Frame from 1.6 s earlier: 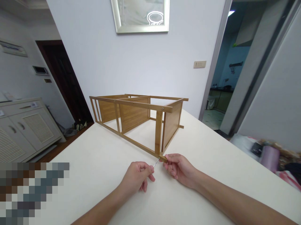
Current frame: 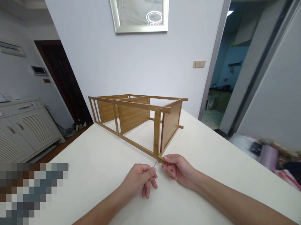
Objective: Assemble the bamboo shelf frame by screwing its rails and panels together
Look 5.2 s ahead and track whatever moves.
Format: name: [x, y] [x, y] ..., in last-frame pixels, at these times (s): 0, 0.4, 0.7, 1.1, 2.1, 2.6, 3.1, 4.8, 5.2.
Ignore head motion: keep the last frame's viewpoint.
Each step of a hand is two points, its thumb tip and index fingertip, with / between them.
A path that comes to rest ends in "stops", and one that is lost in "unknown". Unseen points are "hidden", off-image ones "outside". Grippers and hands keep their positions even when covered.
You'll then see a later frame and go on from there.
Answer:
bamboo shelf frame: [135, 117] [136, 117] [136, 117] [135, 118] [133, 118] [132, 116] [132, 116] [147, 119] [168, 116]
small metal hex key: [154, 165] [154, 166] [154, 166] [154, 166] [140, 161] [131, 182] [98, 161] hidden hidden
left hand: [157, 166]/[155, 178] [158, 168]/[153, 178] [158, 170]/[153, 179] [156, 165]/[155, 176] [138, 165]/[138, 172] [125, 183]/[131, 185] [94, 163]/[97, 167] [152, 148]/[147, 153] [135, 134]/[132, 142]
right hand: [163, 156]/[161, 162] [162, 155]/[162, 162] [163, 156]/[162, 163] [159, 157]/[163, 168] [160, 164]/[162, 172] [159, 163]/[162, 170] [159, 163]/[162, 170] [198, 124]/[193, 120] [205, 141]/[201, 138]

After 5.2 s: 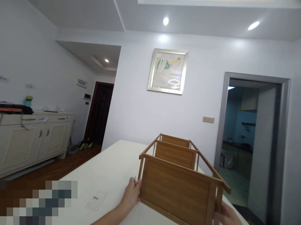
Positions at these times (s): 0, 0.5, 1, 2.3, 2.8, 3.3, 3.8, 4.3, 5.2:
bamboo shelf frame: [176, 166] [180, 174] [186, 187] [179, 184] [179, 184] [178, 182] [178, 181] [181, 178] [180, 176]

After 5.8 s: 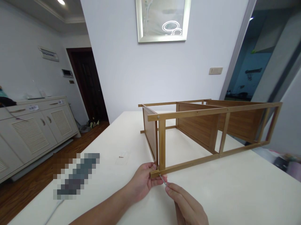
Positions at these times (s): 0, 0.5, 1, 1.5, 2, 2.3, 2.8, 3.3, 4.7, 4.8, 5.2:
right hand: [178, 198]/[166, 189] [175, 203]/[163, 190] [174, 202]/[162, 189] [175, 203]/[161, 189] [175, 197]/[164, 189] [177, 196]/[165, 189] [176, 195]/[165, 188] [175, 200]/[162, 188] [166, 194]/[162, 187] [166, 195]/[163, 188] [166, 192]/[164, 194]

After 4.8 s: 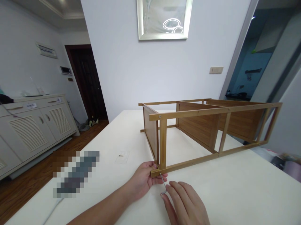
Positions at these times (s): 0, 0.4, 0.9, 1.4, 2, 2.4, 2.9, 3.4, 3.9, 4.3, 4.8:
right hand: [166, 194]/[163, 187] [166, 191]/[165, 192] [165, 189]/[165, 197] [168, 182]/[168, 195] [167, 185]/[164, 192] [170, 186]/[170, 183] [167, 191]/[169, 199] [168, 189]/[170, 195] [166, 191]/[168, 200] [165, 187]/[166, 195] [165, 189]/[165, 196]

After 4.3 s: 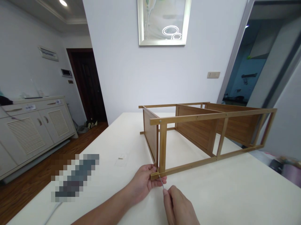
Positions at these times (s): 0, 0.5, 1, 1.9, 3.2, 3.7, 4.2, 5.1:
bamboo shelf frame: [198, 131] [197, 131] [199, 133] [199, 135] [200, 135] [205, 134] [205, 134] [201, 133]
small metal hex key: [163, 184] [162, 185] [163, 189] [163, 192] hidden hidden hidden [166, 147]
left hand: [159, 164]/[160, 170] [159, 165]/[160, 170] [162, 172]/[164, 172] [158, 180]/[159, 182] [156, 181]/[156, 185] [154, 174]/[151, 181] [157, 148]/[156, 135] [161, 142]/[164, 137]
right hand: [164, 190]/[166, 198] [165, 192]/[164, 199] [166, 191]/[165, 199] [168, 196]/[166, 203] unknown

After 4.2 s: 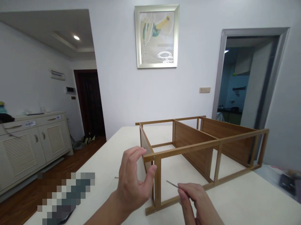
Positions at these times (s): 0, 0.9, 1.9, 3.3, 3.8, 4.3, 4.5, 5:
small metal hex key: hidden [157, 164] [154, 162] [155, 163] [155, 162] [155, 162] [154, 161] [153, 159]
left hand: [150, 165]/[148, 152] [154, 159]/[156, 154] [153, 160]/[156, 154] [152, 160]/[154, 155] [152, 160]/[151, 154] stops

